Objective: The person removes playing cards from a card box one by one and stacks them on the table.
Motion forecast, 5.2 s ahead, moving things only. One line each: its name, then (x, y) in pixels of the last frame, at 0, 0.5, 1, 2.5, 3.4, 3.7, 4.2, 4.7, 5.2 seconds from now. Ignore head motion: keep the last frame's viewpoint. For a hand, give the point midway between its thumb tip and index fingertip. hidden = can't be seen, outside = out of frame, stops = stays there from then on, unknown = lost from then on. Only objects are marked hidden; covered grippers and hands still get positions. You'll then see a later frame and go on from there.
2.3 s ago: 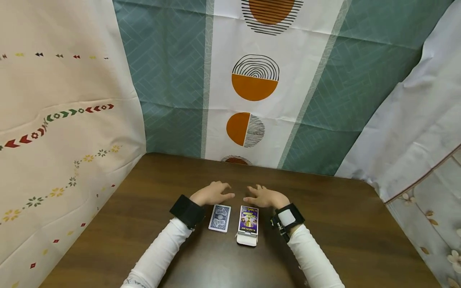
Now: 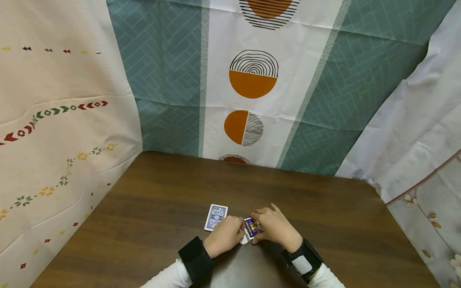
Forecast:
purple card box: (254, 228) (256, 229) (255, 218) (266, 207) (269, 207) (270, 207) (269, 209) (269, 209) (265, 211)
blue-backed playing card: hidden hidden hidden (222, 199) (215, 217) (216, 218) (215, 219) (215, 223) (215, 223)
left hand: (239, 232) (239, 233) (238, 221) (214, 192) (213, 203) (214, 204) (214, 205) (214, 204) (245, 211)
right hand: (251, 230) (257, 231) (256, 222) (266, 212) (270, 212) (270, 212) (269, 214) (269, 215) (265, 215)

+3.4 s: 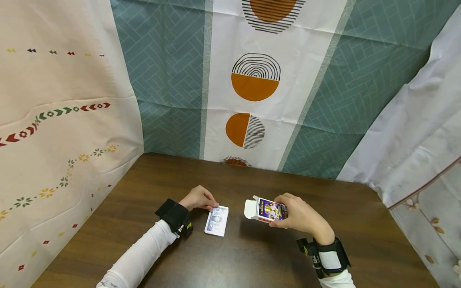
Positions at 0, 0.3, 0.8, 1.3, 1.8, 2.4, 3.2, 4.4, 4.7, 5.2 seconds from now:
blue-backed playing card: hidden hidden hidden hidden hidden hidden (242, 207) (215, 215) stops
left hand: (214, 206) (215, 207) (215, 208) (215, 207) (246, 214) (247, 217) (231, 211) (209, 201) (210, 205) (212, 205)

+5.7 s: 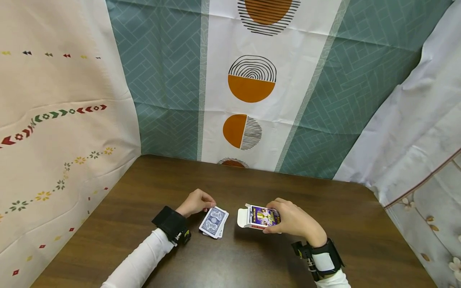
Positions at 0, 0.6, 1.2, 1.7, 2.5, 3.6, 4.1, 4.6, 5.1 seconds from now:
blue-backed playing card: hidden hidden hidden hidden hidden (244, 215) (237, 209) (224, 205) (214, 218)
left hand: (212, 206) (214, 206) (213, 201) (221, 212) (224, 208) (241, 220) (223, 210) (211, 196) (207, 203)

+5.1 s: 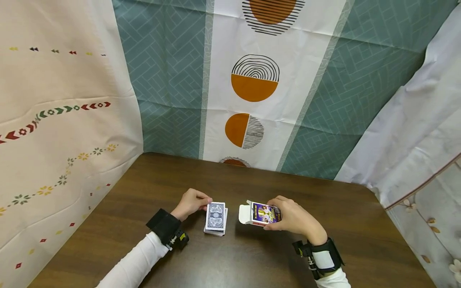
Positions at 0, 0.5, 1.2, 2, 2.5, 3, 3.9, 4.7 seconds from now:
blue-backed playing card: (215, 216) (217, 217) (217, 218) (216, 226) stops
blue-backed playing card: hidden hidden hidden hidden hidden (244, 217) (237, 209) (232, 205)
left hand: (209, 202) (213, 202) (213, 204) (238, 213) (243, 220) (242, 220) (223, 209) (215, 202)

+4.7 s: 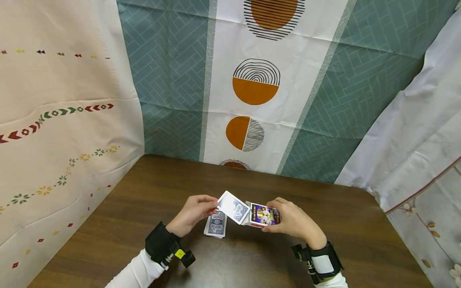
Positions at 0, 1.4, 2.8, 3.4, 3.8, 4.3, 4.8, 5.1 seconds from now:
blue-backed playing card: (233, 207) (216, 220) (217, 228) stops
blue-backed playing card: hidden hidden hidden hidden (248, 218) (242, 214) (231, 208) (221, 213)
left hand: (215, 204) (210, 207) (240, 216) (245, 220) (247, 222) (233, 216) (217, 207) (210, 202)

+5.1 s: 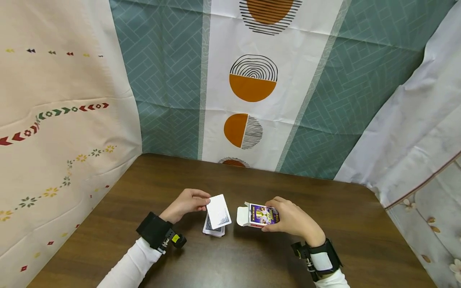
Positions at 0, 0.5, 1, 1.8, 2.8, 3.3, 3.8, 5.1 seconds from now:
blue-backed playing card: (218, 211) (212, 217) (211, 218) (213, 219) (212, 223) (212, 223) (212, 223) hidden
blue-backed playing card: hidden hidden hidden hidden hidden (242, 214) (235, 208) (212, 217)
left hand: (208, 201) (206, 204) (208, 205) (207, 205) (242, 221) (239, 216) (223, 206) (206, 204)

